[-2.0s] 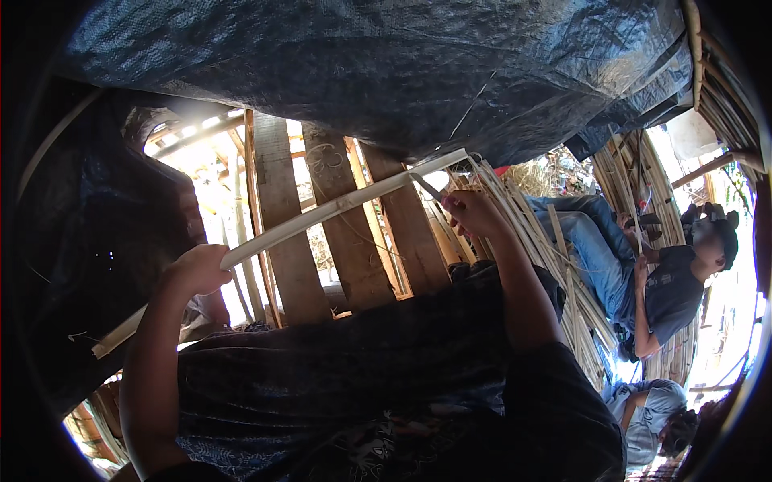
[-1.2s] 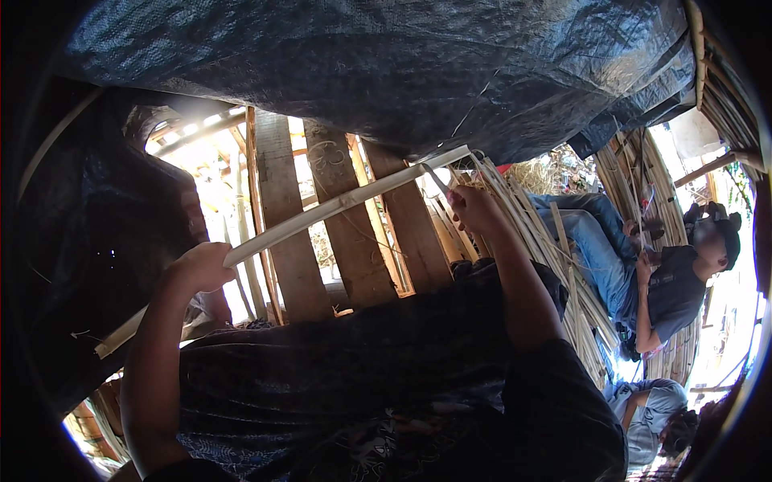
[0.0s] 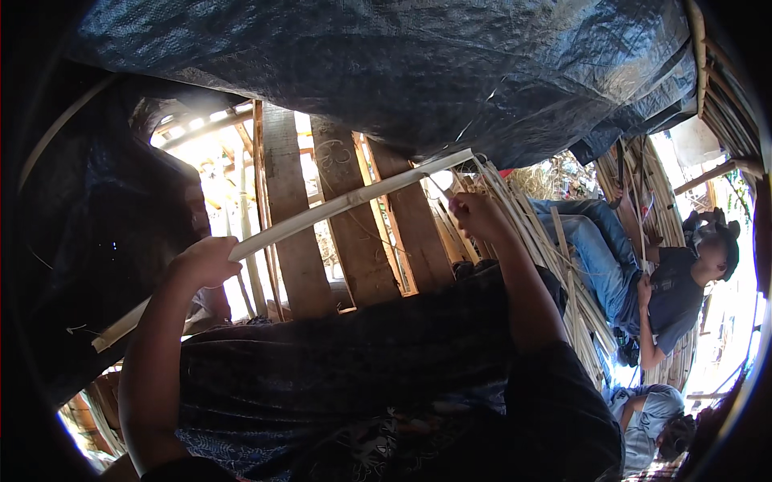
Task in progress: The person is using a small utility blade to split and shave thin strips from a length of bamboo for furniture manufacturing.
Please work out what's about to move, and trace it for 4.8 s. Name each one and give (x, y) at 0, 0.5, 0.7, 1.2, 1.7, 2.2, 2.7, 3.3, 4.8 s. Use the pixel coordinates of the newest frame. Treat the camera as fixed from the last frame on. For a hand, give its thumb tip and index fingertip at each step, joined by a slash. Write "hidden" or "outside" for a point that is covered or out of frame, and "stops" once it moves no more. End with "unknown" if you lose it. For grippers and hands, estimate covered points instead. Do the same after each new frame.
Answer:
long flat bamboo strip: (287, 227) (288, 225) (285, 222) (272, 216) stops
small knife with pink handle: (446, 196) (462, 186) (474, 187) (471, 190) (467, 192) (466, 196) (477, 193) (458, 193) (454, 195)
left hand: (235, 267)/(231, 253) (233, 268)/(233, 255) (224, 266)/(226, 253) (200, 252)/(207, 237) (200, 251)/(206, 236) (200, 255)/(206, 236) (201, 253)/(205, 240) (206, 254)/(210, 240) (207, 256)/(214, 238)
right hand: (453, 207)/(454, 208) (469, 190)/(471, 191) (470, 195)/(470, 196) (473, 198)/(474, 199) (476, 199)/(476, 200) (475, 198)/(475, 201) (477, 200)/(477, 203) (470, 197)/(471, 198) (463, 200)/(462, 200)

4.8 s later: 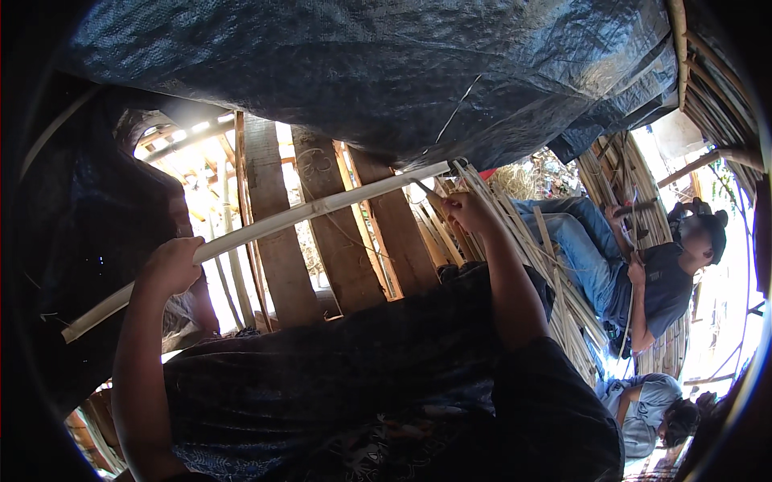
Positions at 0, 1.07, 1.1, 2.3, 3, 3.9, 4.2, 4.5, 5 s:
long flat bamboo strip: (256, 229) (264, 225) (264, 223) (259, 215) (261, 225) (270, 246) (279, 240) (273, 237) (277, 247)
small knife with pink handle: (435, 198) (451, 189) (451, 188) (444, 185) (431, 181) (364, 213) (373, 213) (369, 211) (399, 202)
left hand: (192, 267)/(199, 248) (192, 267)/(196, 250) (192, 266)/(196, 249) (173, 268)/(183, 260) (201, 263)/(198, 264) (257, 263)/(250, 253) (253, 260)/(248, 251) (227, 263)/(220, 258) (239, 276)/(230, 269)
right hand: (444, 203)/(443, 203) (444, 200)/(444, 202) (447, 198)/(446, 199) (447, 196)/(447, 200) (443, 194)/(442, 188) (368, 228)/(381, 231) (374, 230)/(386, 230) (381, 232)/(387, 221) (397, 205)/(404, 217)

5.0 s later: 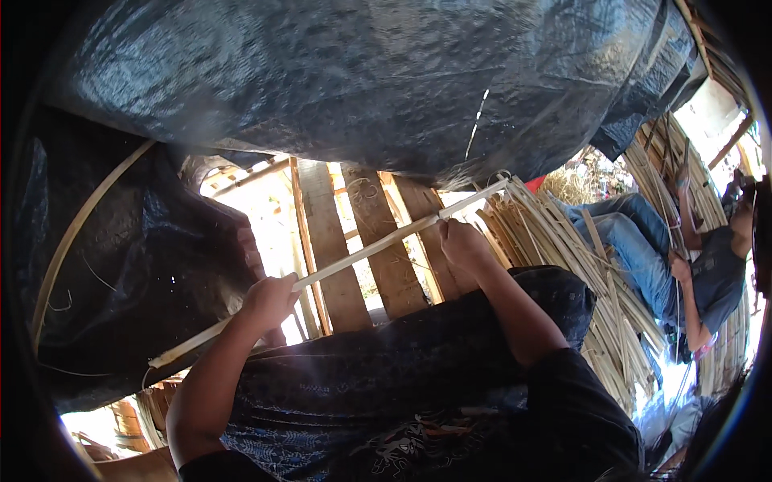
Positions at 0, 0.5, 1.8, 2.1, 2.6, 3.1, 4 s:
long flat bamboo strip: (332, 268) (320, 265) (314, 265) (310, 268) (308, 271) (308, 266) (303, 264)
small knife with pink handle: (440, 221) (421, 234) (417, 234) (416, 233) (426, 231) (438, 226) (460, 216)
left hand: (298, 292)/(290, 287) (292, 283)/(287, 278) (285, 285)/(285, 280) (287, 288)/(286, 281) (289, 287)/(287, 282) (299, 279)/(296, 278) (299, 276)/(294, 268)
right hand: (438, 224)/(447, 235) (434, 234)/(443, 243) (430, 240)/(443, 249) (419, 231)/(435, 239) (434, 231)/(444, 236) (485, 209)/(489, 209) (458, 222)/(460, 217)

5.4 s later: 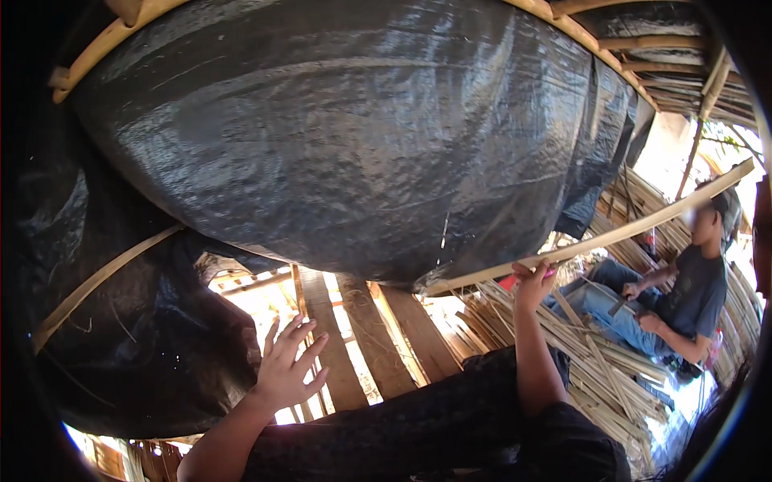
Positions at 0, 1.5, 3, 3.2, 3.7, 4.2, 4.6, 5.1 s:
long flat bamboo strip: (597, 242) (371, 352) (367, 354) stops
small knife with pink handle: (545, 272) (365, 359) (398, 345) (408, 334) (414, 332) (407, 335) (416, 332) (424, 329)
left hand: (322, 370)/(325, 338) (334, 385)/(325, 375) (333, 382)/(329, 366) (334, 379)/(330, 364) (331, 379)/(326, 369) stops
right hand: (548, 258)/(544, 254) (379, 367)/(384, 360) (402, 359)/(410, 358) (416, 349)/(418, 343) (418, 339)/(429, 344) (414, 341)/(426, 347) (421, 337)/(433, 344) (426, 332)/(437, 339)

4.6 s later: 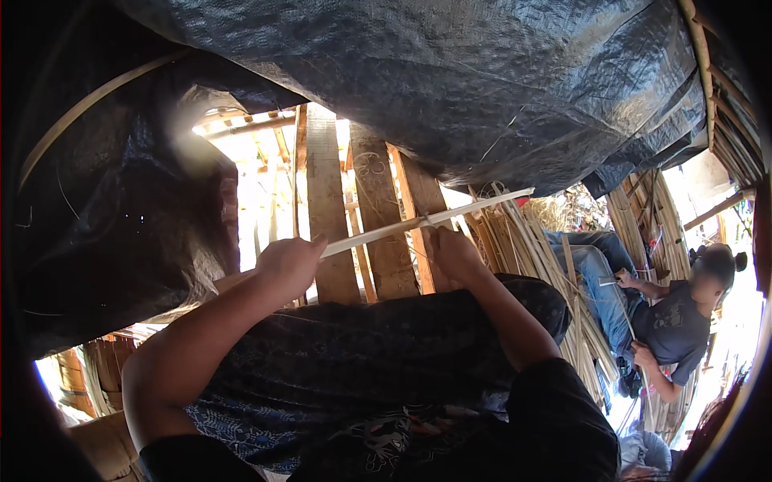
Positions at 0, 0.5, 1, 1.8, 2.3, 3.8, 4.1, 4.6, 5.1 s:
long flat bamboo strip: (368, 236) (368, 235) (370, 225) (357, 227) (355, 223) (344, 229) (345, 233) (341, 230) (338, 224)
small knife with pink handle: (428, 224) (438, 224) (453, 220) (444, 220) (434, 222) (483, 215) (474, 217) (488, 216) hidden
left hand: (320, 262)/(314, 252) (315, 261)/(311, 250) (304, 249)/(307, 233) (243, 258)/(240, 247) (232, 248)/(228, 240) (195, 265)/(187, 258) (195, 266)/(190, 258) (185, 259)/(182, 252) (181, 253)/(179, 246)
right hand: (434, 233)/(441, 244) (440, 229)/(447, 240) (447, 234)/(453, 236) (445, 225)/(451, 236) (438, 227)/(445, 241) (480, 218)/(484, 229) (477, 220)/(480, 223) (490, 218)/(492, 215) (529, 242)/(531, 240)

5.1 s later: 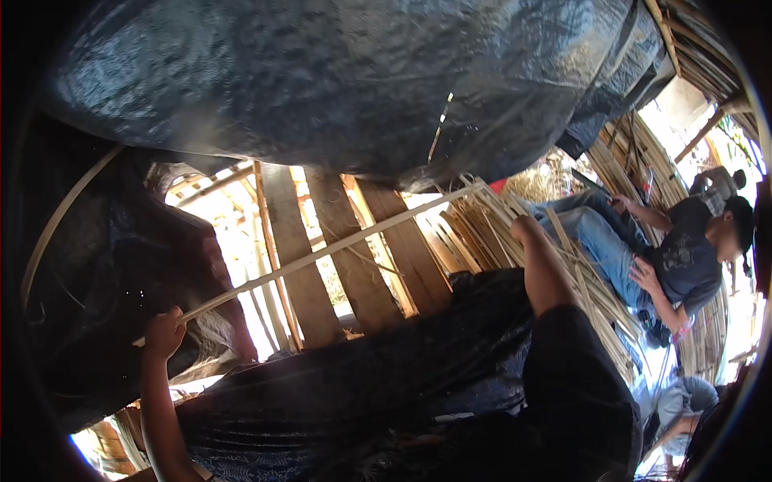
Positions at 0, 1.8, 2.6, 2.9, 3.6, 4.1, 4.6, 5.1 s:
long flat bamboo strip: (314, 255) (268, 265) (256, 270) stops
small knife with pink handle: hidden (317, 262) (275, 263) (278, 267) (277, 268) (277, 269) (275, 263) (277, 262)
left hand: (179, 318)/(175, 312) (251, 294)/(235, 271) (250, 287)/(238, 283) stops
right hand: (509, 223)/(512, 220) (334, 268)/(338, 260) (279, 280)/(279, 252) (281, 284)/(284, 257) (281, 284)/(285, 256) (280, 282)/(286, 259) (277, 270)/(282, 249) (276, 273)/(281, 252)

